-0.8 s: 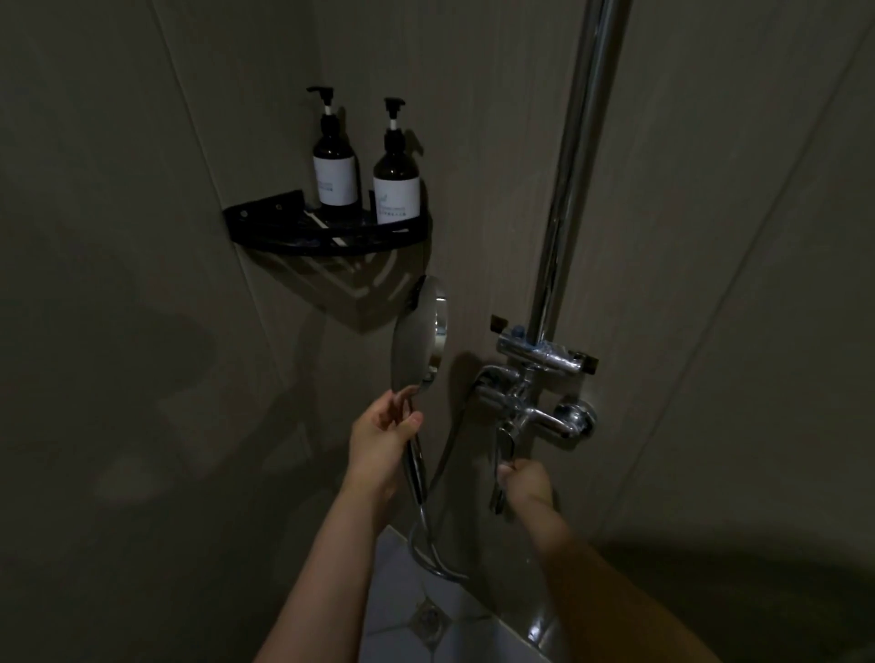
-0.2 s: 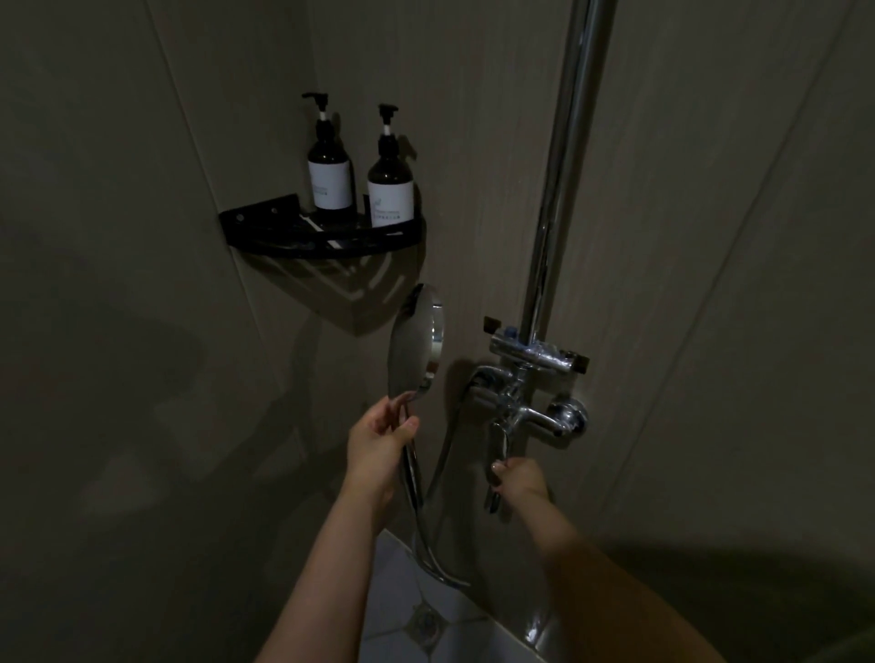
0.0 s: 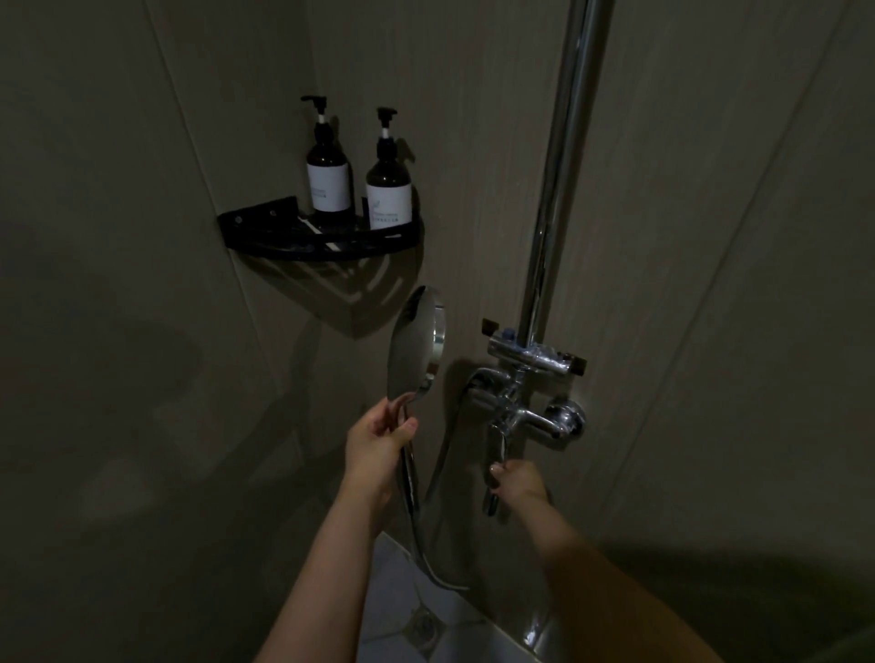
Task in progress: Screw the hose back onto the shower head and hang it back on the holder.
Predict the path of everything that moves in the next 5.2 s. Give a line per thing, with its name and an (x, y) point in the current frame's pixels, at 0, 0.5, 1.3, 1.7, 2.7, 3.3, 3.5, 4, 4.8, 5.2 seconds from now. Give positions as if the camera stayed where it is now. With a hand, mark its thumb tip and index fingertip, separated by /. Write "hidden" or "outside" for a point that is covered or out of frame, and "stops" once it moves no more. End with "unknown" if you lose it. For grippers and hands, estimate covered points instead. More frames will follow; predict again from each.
round chrome handheld shower head: (414, 365) (423, 359) (420, 357) (423, 352) (395, 354) (418, 354) (423, 355) (431, 340) (557, 297) (635, 295)
silver flexible shower hose: (435, 577) (437, 580) (440, 591) (440, 599) (432, 584) (443, 562) (442, 553) (450, 539) (545, 554) (570, 535)
left hand: (414, 425)/(412, 397) (420, 420)/(424, 395) (421, 417)/(423, 389) (423, 412)/(424, 388) (399, 414)/(395, 392) (414, 418)/(414, 395) (419, 413)/(409, 393) (427, 380)/(435, 368) (579, 339)/(582, 342) (576, 369)/(580, 359)
right hand: (493, 470)/(489, 485) (490, 470)/(487, 480) (555, 351)/(523, 342) (558, 372)/(522, 362) (489, 476)/(483, 473) (497, 487)/(494, 485) (494, 487)/(494, 485) (521, 498)/(528, 520) (510, 410)/(507, 379) (571, 376)/(581, 369)

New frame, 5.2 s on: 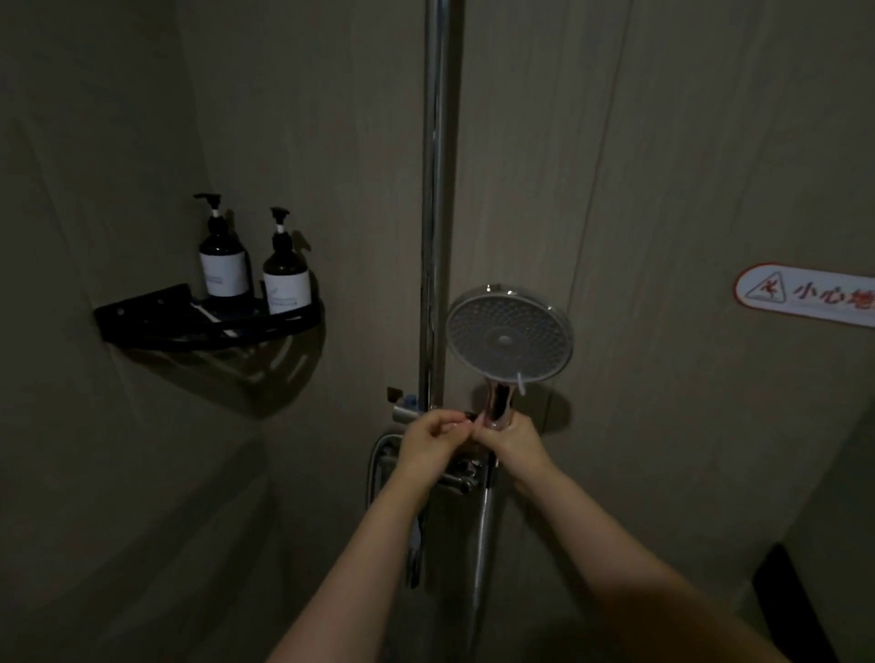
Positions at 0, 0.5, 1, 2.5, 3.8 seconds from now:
round chrome handheld shower head: (506, 358) (511, 312) (501, 317) (482, 297) (480, 324)
silver flexible shower hose: (479, 588) (448, 510) (444, 500) (450, 519) (442, 531)
left hand: (467, 427)/(470, 418) (446, 374)/(453, 376) (483, 361)/(484, 348) (464, 344)/(471, 328) (464, 371)/(477, 363)
right hand: (465, 434)/(471, 427) (465, 374)/(466, 377) (464, 382)/(456, 375) (470, 471)/(456, 473) (465, 403)/(455, 393)

